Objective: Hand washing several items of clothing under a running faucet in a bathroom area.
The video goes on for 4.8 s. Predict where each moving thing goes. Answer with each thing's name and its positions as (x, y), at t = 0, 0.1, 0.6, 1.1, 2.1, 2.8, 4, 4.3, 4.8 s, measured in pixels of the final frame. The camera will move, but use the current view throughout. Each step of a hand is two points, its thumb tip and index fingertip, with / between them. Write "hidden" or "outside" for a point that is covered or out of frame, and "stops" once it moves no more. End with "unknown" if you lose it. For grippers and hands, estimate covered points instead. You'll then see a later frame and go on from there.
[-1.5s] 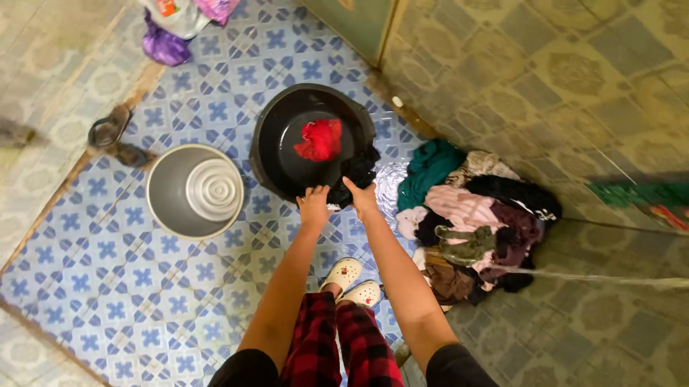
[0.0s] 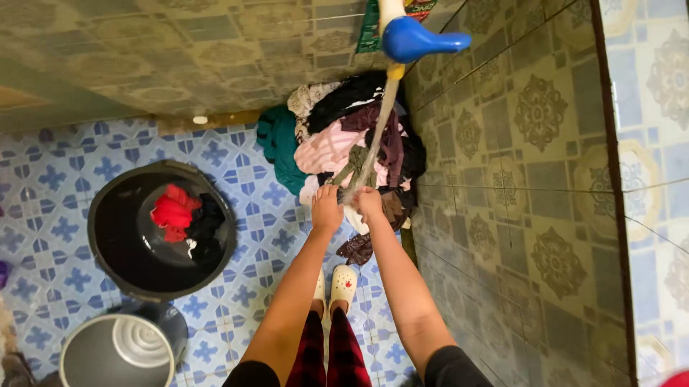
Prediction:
small olive green garment: (356, 169) (356, 169) (356, 169) (373, 170) (390, 187) (398, 183) (404, 177) (400, 170) (387, 165)
left hand: (342, 206)/(337, 185) (346, 202)/(341, 183) (337, 201)/(331, 186) (343, 205)/(336, 191) (372, 164)/(366, 161) (368, 161)/(385, 187) (393, 149)/(391, 146) (392, 139)/(383, 138) (377, 140)/(375, 146)
right hand: (356, 192)/(355, 190) (359, 188)/(356, 186) (368, 185)/(379, 169) (365, 183)/(369, 186) (389, 186)/(398, 160) (385, 170)/(398, 158) (384, 166)/(376, 166) (369, 185)/(370, 187) (375, 177)/(382, 155)

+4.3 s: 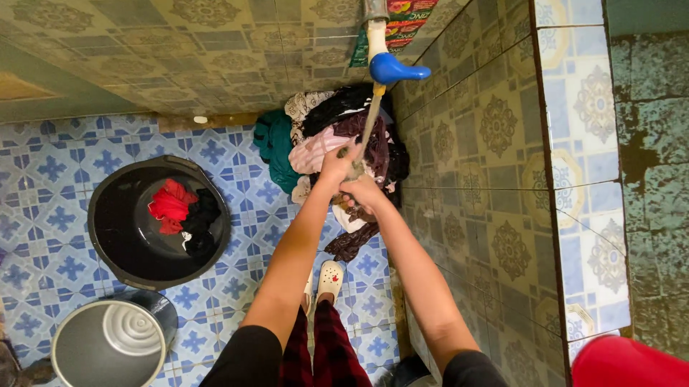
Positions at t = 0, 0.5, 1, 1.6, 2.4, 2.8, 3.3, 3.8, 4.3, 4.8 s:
small olive green garment: (351, 172) (350, 168) (312, 205) (262, 258) (224, 315) (215, 345) (190, 321) stops
black plastic basin: (159, 221) (159, 221) (159, 221) (159, 221) (159, 221) (159, 221) (159, 221) (159, 221) (229, 239) (192, 227)
left hand: (359, 147)/(353, 145) (349, 147)/(348, 153) (301, 169)/(307, 176) (222, 250)/(230, 249) (196, 340)/(192, 338) (187, 378)/(185, 380) (214, 354)/(190, 369) (256, 306)/(242, 292) (266, 288)/(258, 289) (230, 273)/(220, 271)
right hand: (337, 188)/(338, 190) (344, 180)/(352, 160) (298, 217)/(303, 210) (257, 267)/(255, 259) (216, 333)/(187, 330) (205, 364)/(176, 370) (225, 331)/(199, 332) (286, 300)/(265, 287) (283, 284)/(273, 284) (251, 260)/(241, 261)

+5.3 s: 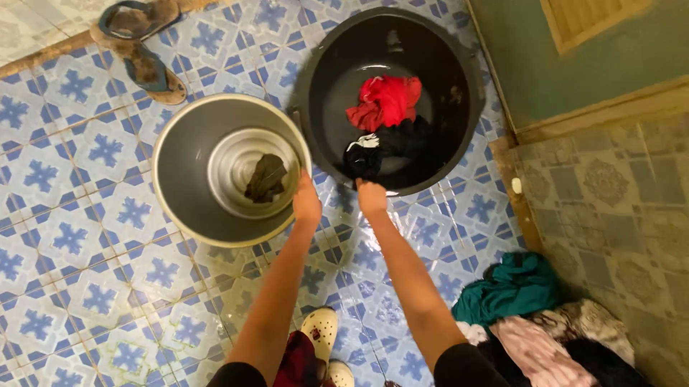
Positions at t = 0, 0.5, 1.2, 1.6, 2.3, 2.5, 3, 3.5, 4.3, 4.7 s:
pink striped garment: (538, 354) (538, 354) (538, 354) (538, 354) (538, 354) (538, 354) (463, 289) (505, 328) outside outside
black plastic basin: (390, 102) (383, 73) stops
gray plastic bucket: (233, 170) (195, 74) stops
left hand: (313, 196)/(300, 169) (329, 213)/(314, 181) (371, 258)/(381, 234) (374, 259)/(386, 238) (403, 272)/(419, 253) (407, 274)/(423, 256) (392, 266)/(405, 248) (459, 306)/(437, 276) outside outside
right hand: (363, 188)/(361, 184) (374, 234)/(381, 211) (417, 306)/(415, 305) (434, 309)/(434, 301) (442, 310)/(438, 307) (440, 309)/(434, 305) (440, 305)/(433, 307) (456, 321)/(449, 314) outside outside

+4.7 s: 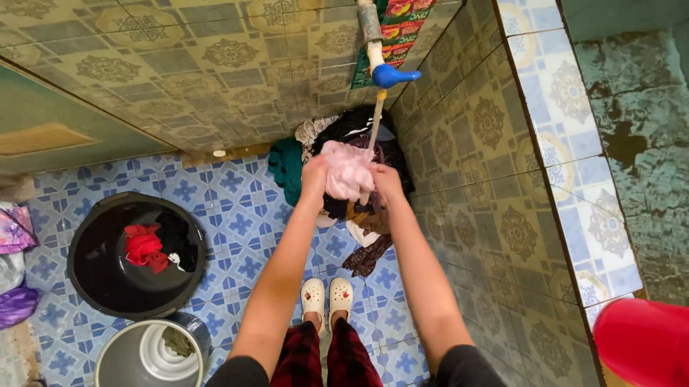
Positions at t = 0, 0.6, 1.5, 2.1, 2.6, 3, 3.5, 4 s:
pink striped garment: (346, 170) (354, 171) (343, 163) (345, 176) (348, 167) (346, 178) (340, 165) (344, 184)
left hand: (331, 160)/(334, 156) (352, 165)/(344, 154) (351, 142)/(348, 130) (318, 149)/(315, 146) (326, 153)/(310, 147) (361, 177)/(363, 157) (371, 148)/(368, 143) (324, 175)/(311, 177)
right hand: (367, 163)/(362, 166) (377, 139)/(372, 147) (352, 158)/(353, 155) (362, 168)/(375, 158) (367, 159)/(367, 149) (359, 158)/(361, 150) (363, 174)/(362, 162) (364, 184)/(366, 180)

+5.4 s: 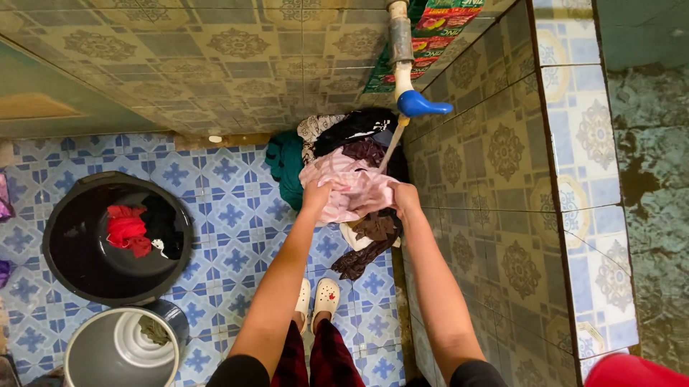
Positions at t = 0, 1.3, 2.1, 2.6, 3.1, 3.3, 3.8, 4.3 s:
pink striped garment: (350, 187) (357, 188) (344, 179) (348, 184) (355, 183) (354, 190) (341, 171) (344, 181)
left hand: (332, 181)/(327, 182) (329, 175)/(324, 170) (352, 175)/(354, 178) (354, 172)/(362, 174) (351, 160)/(364, 171) (357, 163)/(362, 164) (362, 200)/(376, 186) (340, 198)/(320, 178)
right hand: (390, 179)/(388, 188) (410, 180)/(402, 179) (363, 175)/(362, 175) (369, 178)/(366, 183) (371, 189)/(365, 178) (368, 203)/(364, 194) (361, 160)/(359, 169) (373, 174)/(371, 176)

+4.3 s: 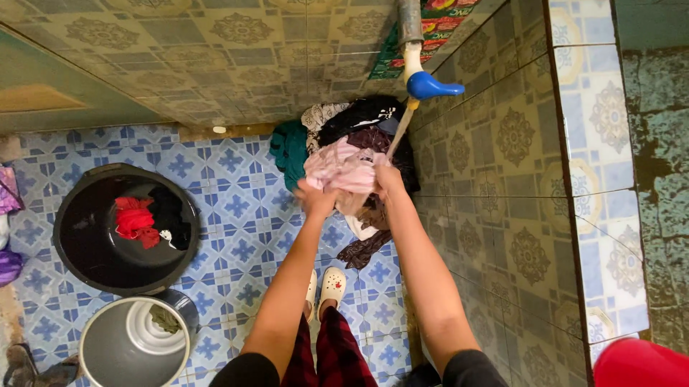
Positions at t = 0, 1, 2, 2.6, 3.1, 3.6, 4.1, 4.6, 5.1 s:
pink striped garment: (344, 173) (344, 167) (348, 163) (340, 166) (336, 164) (331, 169) (338, 148) (339, 160) (334, 173)
left hand: (341, 190)/(320, 170) (363, 203)/(364, 190) (356, 157)/(330, 149) (305, 150)/(340, 145) (346, 151)/(343, 148) (326, 157)/(333, 155) (341, 142)/(331, 133) (321, 146)/(334, 146) (335, 150)/(337, 146)
right hand: (374, 165)/(372, 168) (360, 164)/(363, 166) (355, 169)/(373, 170) (355, 177)/(345, 181) (334, 191)/(340, 186) (336, 194)/(330, 152) (334, 170)/(345, 126) (338, 178)/(335, 166) (320, 189)/(319, 189)

